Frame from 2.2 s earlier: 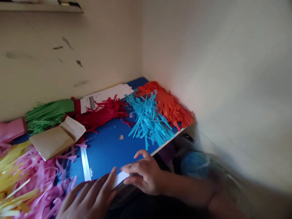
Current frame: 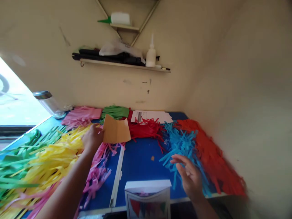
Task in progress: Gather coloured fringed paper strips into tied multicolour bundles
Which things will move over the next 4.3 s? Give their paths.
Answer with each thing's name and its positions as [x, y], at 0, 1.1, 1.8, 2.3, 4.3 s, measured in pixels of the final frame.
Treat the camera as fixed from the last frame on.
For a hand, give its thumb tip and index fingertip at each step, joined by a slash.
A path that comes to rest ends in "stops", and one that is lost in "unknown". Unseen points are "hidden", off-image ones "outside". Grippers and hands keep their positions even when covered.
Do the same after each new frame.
brown folded card sheet: [116, 131] [150, 140] [151, 157] [149, 161] [141, 170]
left hand: [104, 128]/[100, 125] [127, 142]/[121, 142] [132, 155]/[132, 143] [132, 160]/[131, 150] [126, 160]/[123, 158]
right hand: [178, 164]/[175, 156] [161, 136]/[161, 139] [167, 155]/[164, 146] [166, 159]/[164, 152] [158, 156]/[159, 158]

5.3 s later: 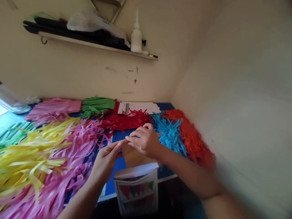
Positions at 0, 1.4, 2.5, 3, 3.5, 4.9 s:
white box with bunting picture: [137, 191] [137, 191] [146, 202] [171, 215] [169, 211] [179, 193]
brown folded card sheet: [135, 156] [132, 143] stops
left hand: [124, 142]/[128, 140] [119, 157]/[117, 148] unknown
right hand: [127, 143]/[125, 138] [145, 183]/[148, 147] [161, 216]/[184, 176] outside/[212, 194] [191, 217]/[230, 188] [200, 213]/[191, 206]

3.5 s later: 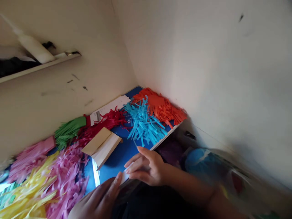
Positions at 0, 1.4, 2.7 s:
white box with bunting picture: [124, 185] [141, 166] [142, 166]
left hand: [110, 197]/[122, 176] [132, 176]/[137, 168] [133, 179]/[138, 162]
right hand: [130, 181]/[140, 147] [143, 173]/[145, 169] [138, 171]/[142, 169]

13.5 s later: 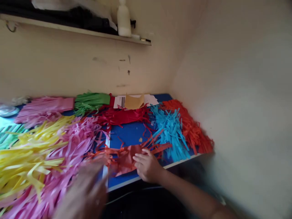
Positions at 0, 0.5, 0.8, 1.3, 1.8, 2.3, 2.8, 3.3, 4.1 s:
orange fringed paper sheet: [127, 159] [130, 158] [132, 156] [131, 158] [131, 156] [132, 155] [129, 153] stops
left hand: [110, 186]/[115, 164] [128, 174]/[128, 158] [125, 162]/[125, 159] [122, 157]/[120, 160] [121, 157]/[122, 155] [125, 164]/[126, 163] [122, 157]/[121, 159] [122, 153]/[118, 157] [128, 153]/[127, 152]
right hand: [137, 169]/[134, 167] [140, 168]/[136, 167] [140, 155]/[141, 157] [136, 150]/[139, 152] [142, 145]/[145, 144] [146, 158]/[139, 156] [139, 151]/[140, 152] [139, 148]/[141, 148] [134, 149]/[136, 151]

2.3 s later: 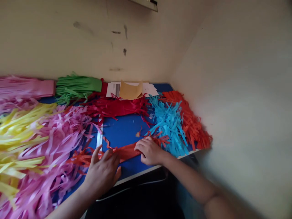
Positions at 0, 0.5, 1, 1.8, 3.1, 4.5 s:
orange fringed paper sheet: [126, 152] [123, 149] [124, 149] [123, 147] [127, 147] [127, 149]
left hand: [119, 162]/[120, 160] [115, 155]/[114, 156] [115, 150]/[111, 153] [122, 150]/[121, 148] [113, 150]/[117, 151] [116, 151]/[114, 153]
right hand: [142, 155]/[135, 152] [134, 147]/[135, 148] [135, 143]/[137, 143] [128, 145]/[131, 146] [138, 142]/[139, 142] [138, 142]/[141, 142]

